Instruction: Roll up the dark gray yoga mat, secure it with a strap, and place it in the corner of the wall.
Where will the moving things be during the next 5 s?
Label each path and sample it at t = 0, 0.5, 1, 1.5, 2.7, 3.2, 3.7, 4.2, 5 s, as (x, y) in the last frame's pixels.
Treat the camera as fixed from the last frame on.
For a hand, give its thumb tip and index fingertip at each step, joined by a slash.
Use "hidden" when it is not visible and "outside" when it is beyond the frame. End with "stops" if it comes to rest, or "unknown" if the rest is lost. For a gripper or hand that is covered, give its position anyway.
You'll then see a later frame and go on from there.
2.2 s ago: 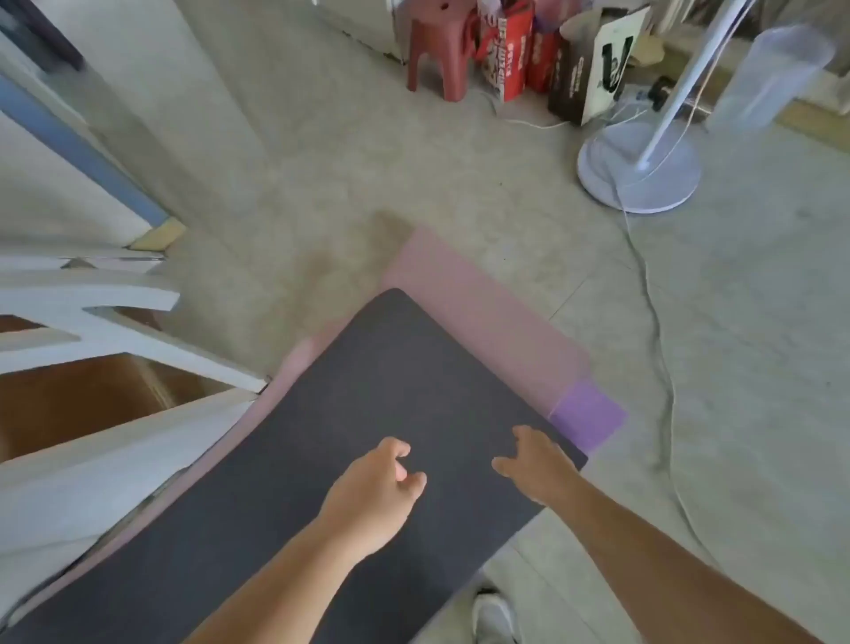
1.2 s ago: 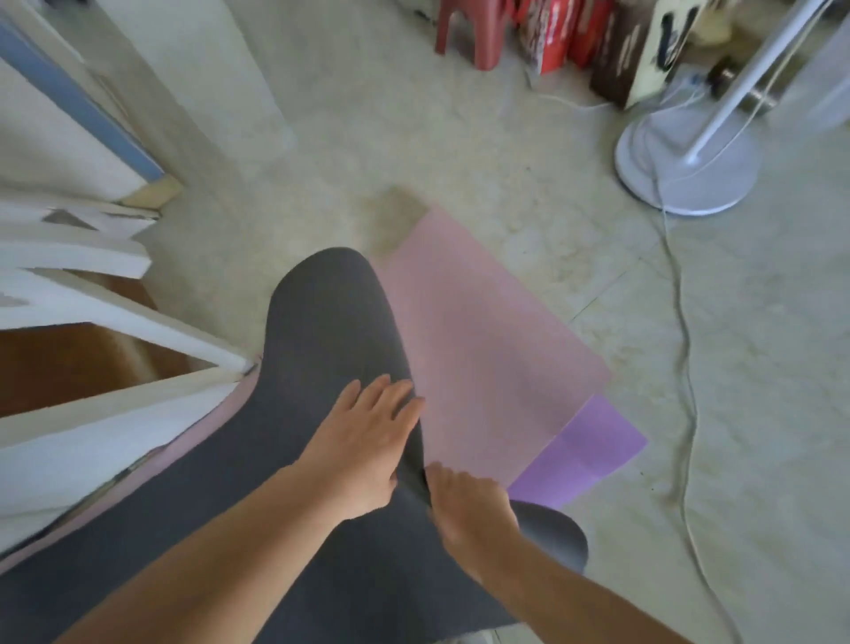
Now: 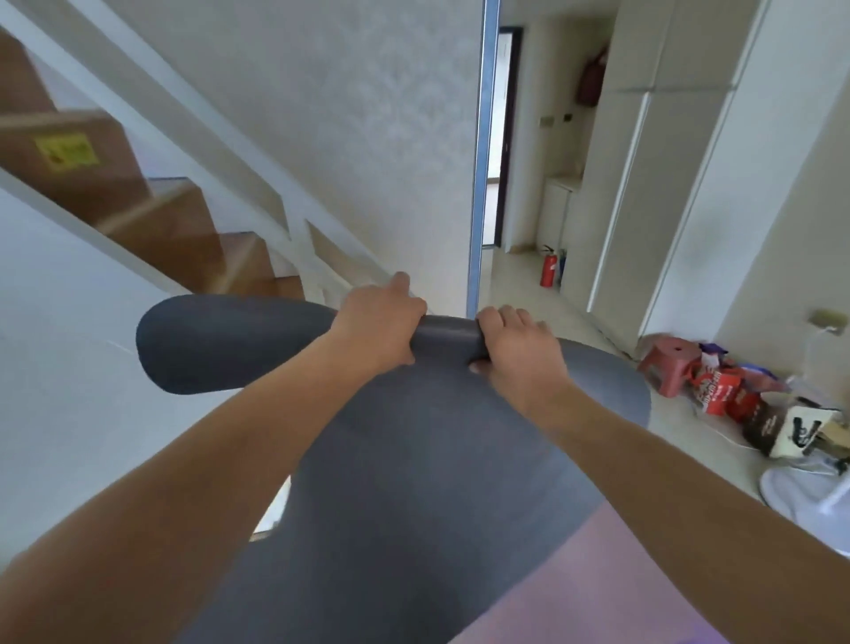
dark gray yoga mat with green underside: (412, 445) (403, 467) (425, 548) (445, 592) (398, 591) (392, 594) (398, 559) (380, 616) outside
left hand: (411, 347)/(410, 315) (383, 350)/(381, 329) (416, 454)/(419, 431) (449, 529)/(462, 485) (395, 567)/(409, 517) (391, 572)/(407, 495) (427, 532)/(416, 467) (398, 610)/(380, 542) outside/(362, 636)
right hand: (475, 356)/(485, 318) (446, 402)/(451, 336) (453, 475)/(467, 439) (497, 548)/(497, 537) (452, 594)/(450, 549) (452, 571)/(452, 520) (455, 515)/(450, 442) (435, 580)/(411, 487) outside/(374, 563)

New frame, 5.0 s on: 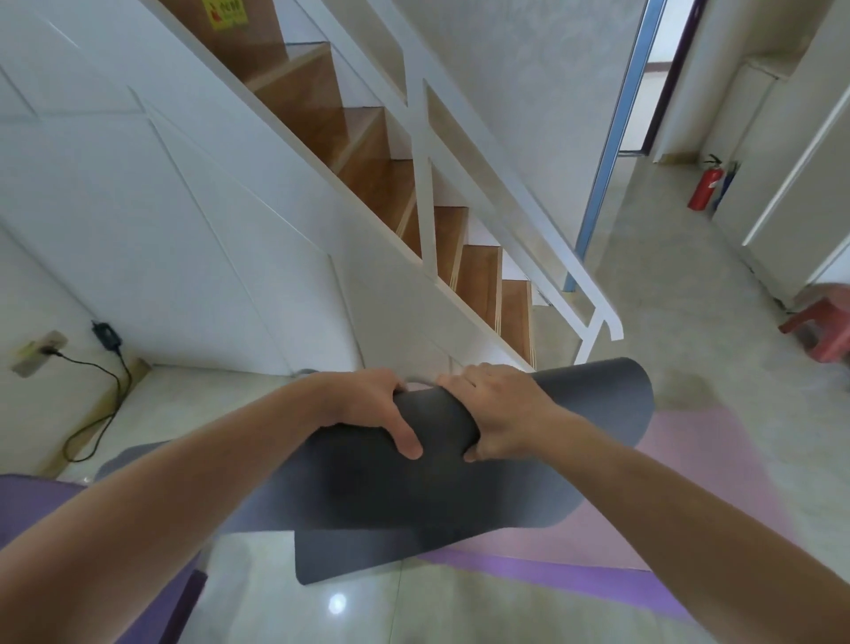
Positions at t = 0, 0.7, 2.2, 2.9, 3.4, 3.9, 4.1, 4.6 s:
dark gray yoga mat with green underside: (405, 471) (392, 462) (368, 468) (339, 470) (335, 465) (328, 453) (323, 460) (333, 462)
left hand: (421, 458)/(417, 424) (381, 466)/(391, 385) (350, 475)/(349, 440) (351, 465)/(349, 422) (329, 458)/(322, 426) (304, 446)/(299, 387) (321, 438)/(312, 403) (330, 448)/(312, 388)
right hand: (458, 454)/(435, 382) (442, 447)/(429, 393) (412, 475)/(379, 385) (394, 462)/(368, 395) (377, 467)/(344, 379) (371, 450)/(340, 353) (373, 449)/(331, 363) (359, 424)/(312, 357)

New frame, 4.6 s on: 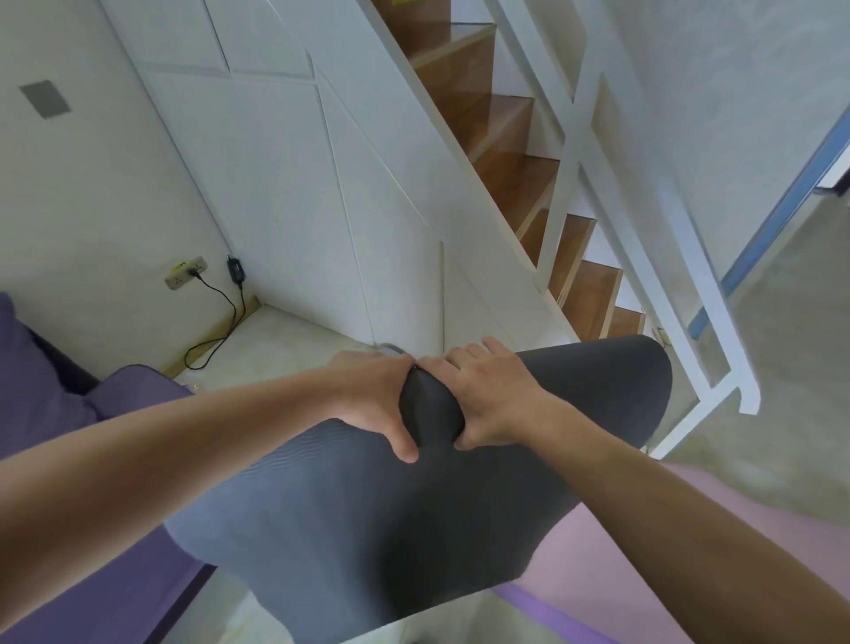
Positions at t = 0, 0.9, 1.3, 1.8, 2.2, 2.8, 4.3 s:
dark gray yoga mat with green underside: (418, 471) (462, 433) (404, 445) (394, 445) (387, 442) (362, 445) (351, 377)
left hand: (423, 461)/(414, 389) (456, 496)/(438, 403) (395, 523)/(404, 414) (433, 507)/(380, 372) (364, 510)/(398, 417) (374, 506)/(363, 379) (348, 345)/(319, 313)
right hand: (451, 439)/(421, 357) (440, 363)/(502, 364) (415, 366)/(449, 356) (365, 387)/(454, 369) (374, 350)/(424, 325) (336, 377)/(406, 316) (319, 439)/(394, 325)

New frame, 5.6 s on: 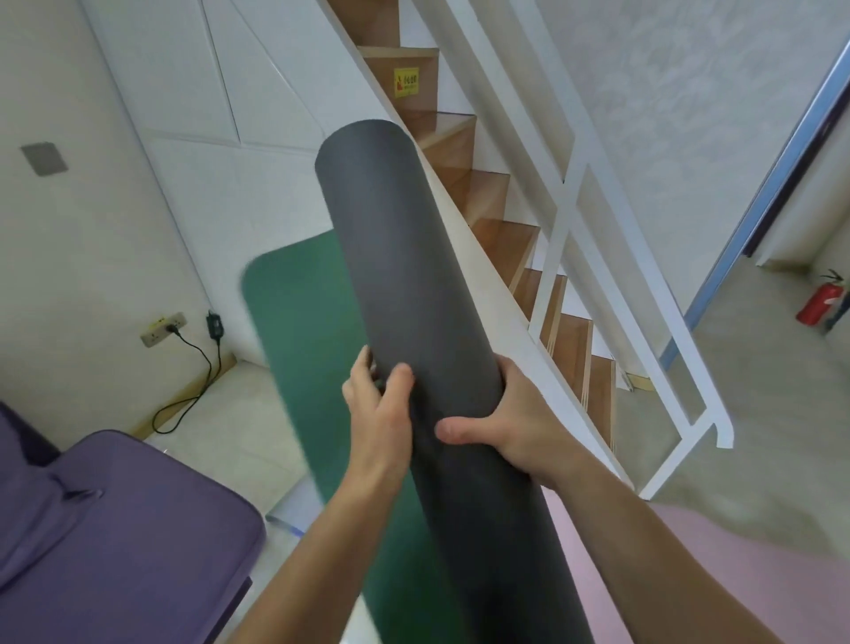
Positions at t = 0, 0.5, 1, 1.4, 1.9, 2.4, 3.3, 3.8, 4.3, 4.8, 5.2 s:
dark gray yoga mat with green underside: (445, 392) (426, 379) (428, 364) (508, 423) (569, 472) (653, 564) outside outside outside outside outside
left hand: (424, 364)/(386, 342) (442, 383)/(395, 353) (472, 381)/(391, 326) (515, 495)/(497, 402) (573, 455)/(551, 415) (637, 550)/(647, 519) outside outside outside outside outside
right hand: (431, 434)/(463, 363) (443, 422)/(444, 360) (423, 434)/(475, 355) (513, 466)/(522, 382) (576, 550)/(580, 450) (671, 564)/(654, 526) outside outside outside outside outside

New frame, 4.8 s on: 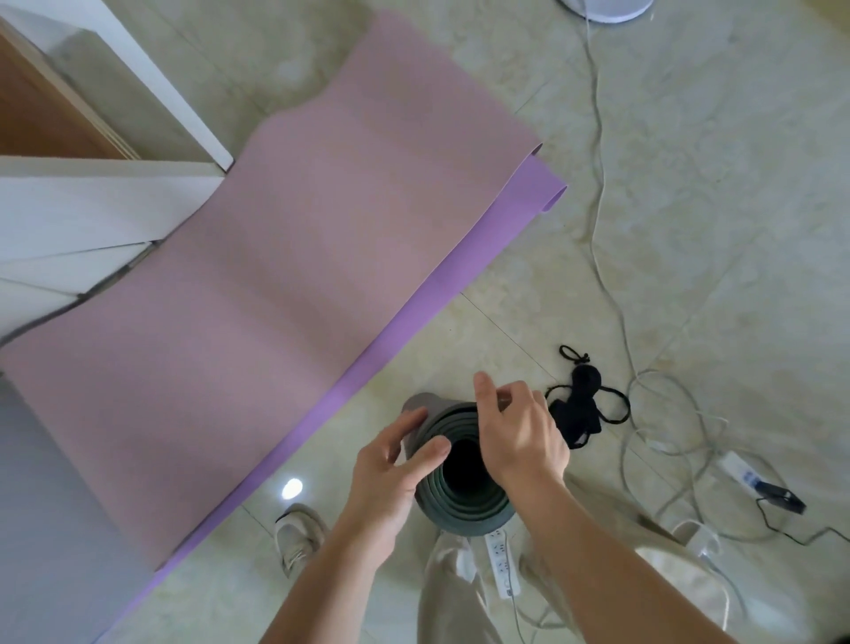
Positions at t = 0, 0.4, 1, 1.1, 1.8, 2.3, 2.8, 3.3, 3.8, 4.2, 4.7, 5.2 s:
dark gray yoga mat with green underside: (462, 462) (441, 449) (450, 455) (456, 452) (313, 453) (244, 462) (290, 378) (336, 341) (323, 351) (328, 355) (396, 344) (452, 341)
left hand: (460, 439)/(435, 409) (441, 413)/(404, 389) (423, 440)/(428, 396) (440, 447)/(432, 375) (323, 411)/(316, 427) (247, 386)/(237, 402) (308, 331)/(289, 344) (390, 357)/(385, 315) (384, 359)/(374, 324) (349, 381)/(343, 324) (427, 371)/(421, 322) (480, 371)/(474, 327)
right hand: (482, 370)/(496, 389) (454, 365)/(453, 384) (469, 442)/(449, 397) (474, 433)/(447, 381) (316, 533)/(274, 498) (289, 462)/(253, 399) (367, 375)/(336, 350) (451, 329)/(440, 329) (403, 369)/(401, 317) (405, 368)/(402, 319) (536, 386)/(549, 374) (569, 417)/(575, 411)

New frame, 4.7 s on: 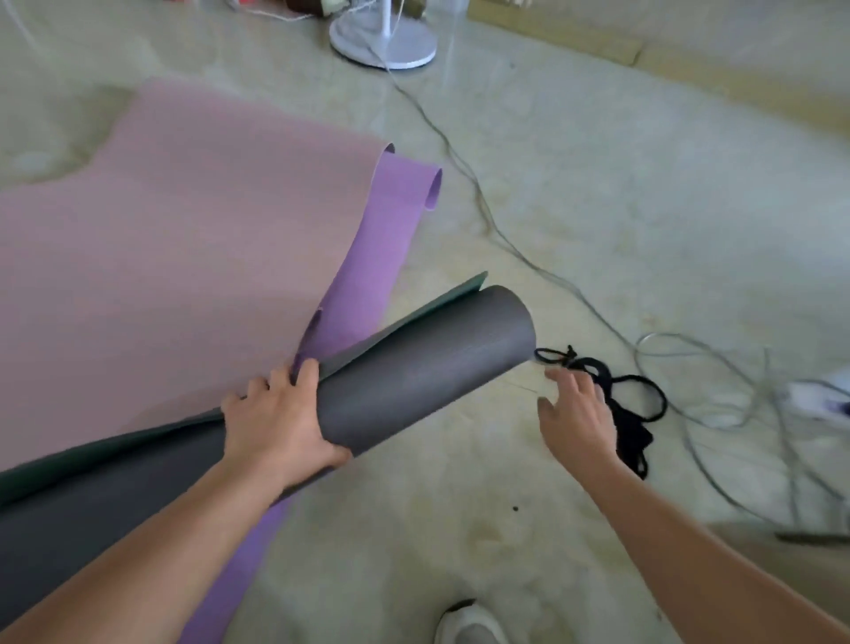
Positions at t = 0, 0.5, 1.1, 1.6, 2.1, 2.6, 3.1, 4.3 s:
dark gray yoga mat with green underside: (272, 438) (380, 392) outside outside outside outside outside outside
wide black strap: (630, 436) (595, 424) (347, 264) outside outside outside outside outside
left hand: (356, 461)/(309, 378) (449, 421)/(406, 353) (116, 359)/outside outside outside outside outside outside
right hand: (544, 399)/(551, 374) (606, 434)/(606, 423) (386, 249)/(348, 235) outside outside outside (85, 508)/(89, 520) outside

